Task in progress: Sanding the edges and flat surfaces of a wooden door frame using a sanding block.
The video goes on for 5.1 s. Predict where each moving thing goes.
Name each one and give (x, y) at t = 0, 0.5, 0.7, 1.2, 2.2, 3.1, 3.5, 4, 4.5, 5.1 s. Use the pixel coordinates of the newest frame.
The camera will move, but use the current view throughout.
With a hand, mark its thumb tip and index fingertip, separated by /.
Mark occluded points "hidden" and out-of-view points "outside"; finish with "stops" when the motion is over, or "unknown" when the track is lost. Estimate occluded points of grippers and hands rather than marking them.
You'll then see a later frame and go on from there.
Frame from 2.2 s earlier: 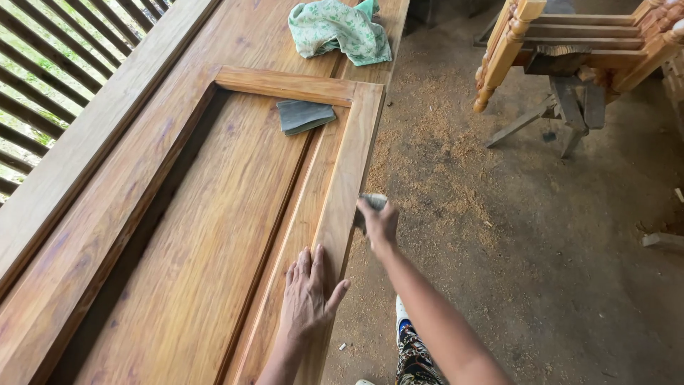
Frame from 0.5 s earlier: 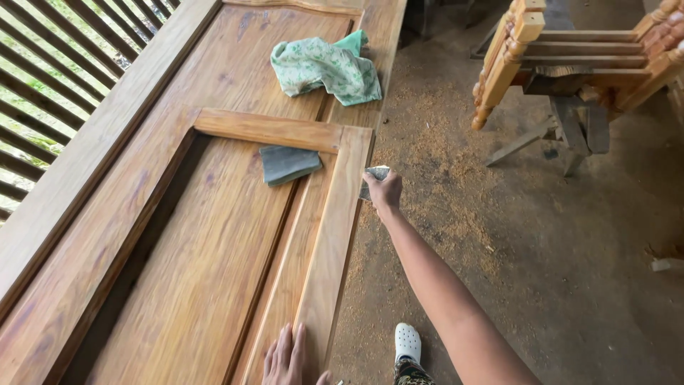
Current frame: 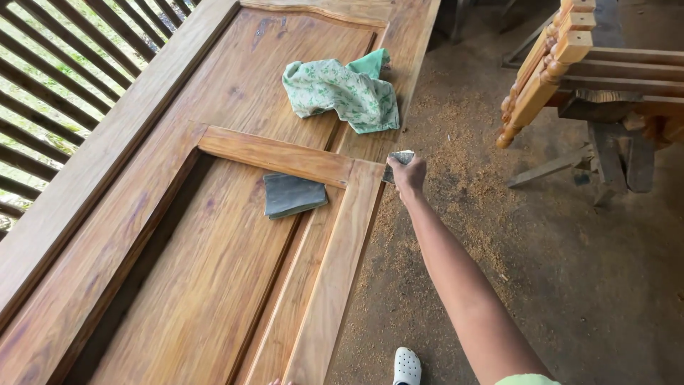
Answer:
gray sandpaper-wrapped sanding block: (398, 165) (396, 205) (384, 251) outside outside outside outside outside outside outside
right hand: (392, 157)/(398, 160) (384, 200)/(394, 204) (375, 245)/(382, 247) outside outside outside outside outside outside outside

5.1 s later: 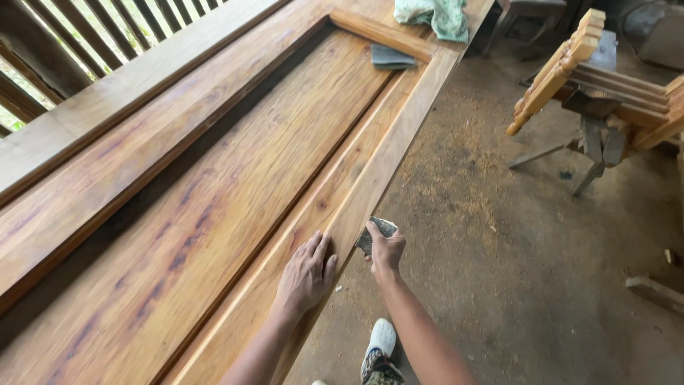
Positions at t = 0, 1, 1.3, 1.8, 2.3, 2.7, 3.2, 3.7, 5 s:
gray sandpaper-wrapped sanding block: (376, 233) (349, 275) (360, 260) (387, 191) (383, 208) (365, 254) (367, 249) (389, 212) (369, 243)
right hand: (369, 223)/(377, 229) (341, 263)/(343, 258) (354, 249)/(359, 248) (383, 182)/(386, 183) (380, 198)/(381, 199) (363, 245)/(364, 245) (366, 237)/(373, 242) (384, 203)/(392, 205) (362, 233)/(366, 233)

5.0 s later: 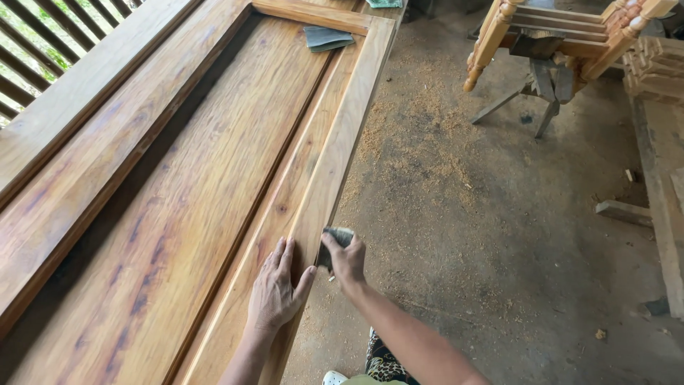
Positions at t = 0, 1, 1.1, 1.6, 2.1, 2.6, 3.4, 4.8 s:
gray sandpaper-wrapped sanding block: (335, 245) (350, 207) (350, 210) (345, 216) (358, 170) (335, 254) (334, 259) (352, 201)
right hand: (325, 236)/(330, 234) (348, 197)/(348, 199) (346, 200)/(349, 199) (338, 207)/(345, 206) (352, 163)/(361, 163) (325, 247)/(330, 244) (324, 253)/(330, 251) (349, 188)/(352, 191)

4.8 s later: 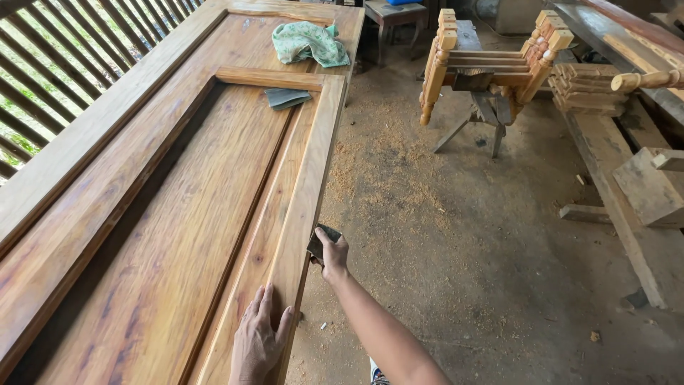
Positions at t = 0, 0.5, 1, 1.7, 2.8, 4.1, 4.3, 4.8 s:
gray sandpaper-wrapped sanding block: (323, 242) (324, 242) (328, 242) (328, 243) (326, 240) (334, 206) (335, 186) (333, 199)
right hand: (319, 230)/(322, 233) (318, 233)/(323, 231) (322, 233)/(324, 230) (319, 233)/(328, 233) (320, 234)/(322, 232) (327, 201)/(330, 203) (330, 180)/(335, 183) (329, 194)/(328, 197)

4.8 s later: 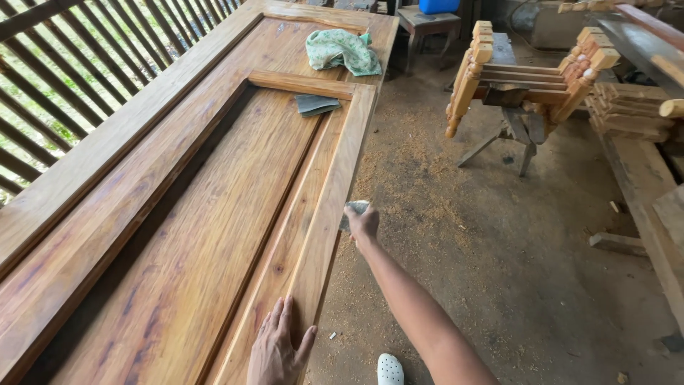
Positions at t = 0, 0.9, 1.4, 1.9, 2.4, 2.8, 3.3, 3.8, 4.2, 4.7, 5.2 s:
gray sandpaper-wrapped sanding block: (354, 214) (347, 250) (336, 300) (352, 225) (332, 326) (352, 237) (348, 274) (420, 260) (457, 246) (429, 223) (351, 205)
left hand: (314, 327)/(287, 297) (313, 330)/(286, 302) (314, 330)/(285, 300) (313, 325)/(285, 297) (315, 329)/(285, 299) (316, 328)/(287, 299) (318, 332)/(289, 304) (306, 320)/(284, 294) (407, 237)/(376, 222) (442, 220)/(435, 221) (350, 196)/(337, 186)
right hand: (350, 208)/(349, 211) (339, 242)/(341, 245) (327, 292)/(331, 287) (345, 217)/(354, 218) (323, 318)/(327, 311) (344, 231)/(349, 231) (338, 265)/(343, 265) (416, 246)/(417, 246) (456, 235)/(452, 237) (428, 224)/(413, 226) (409, 211)/(393, 191)

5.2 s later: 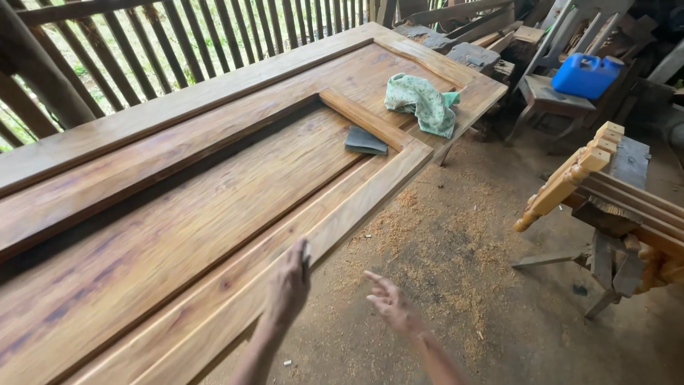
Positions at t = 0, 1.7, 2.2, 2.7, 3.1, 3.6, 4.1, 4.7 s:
gray sandpaper-wrapped sanding block: (303, 264) (262, 347) (277, 320) (281, 319) (289, 311) (247, 350) outside (213, 376)
left hand: (306, 254)/(302, 238) (258, 342)/(257, 346) (269, 312)/(272, 322) (269, 320)/(276, 326) (277, 308)/(282, 315) (233, 347)/(239, 356) outside (203, 372)/(207, 375)
right hand: (371, 299)/(368, 269) (291, 285)/(262, 267) (293, 287)/(264, 269) (298, 282)/(267, 266) stops

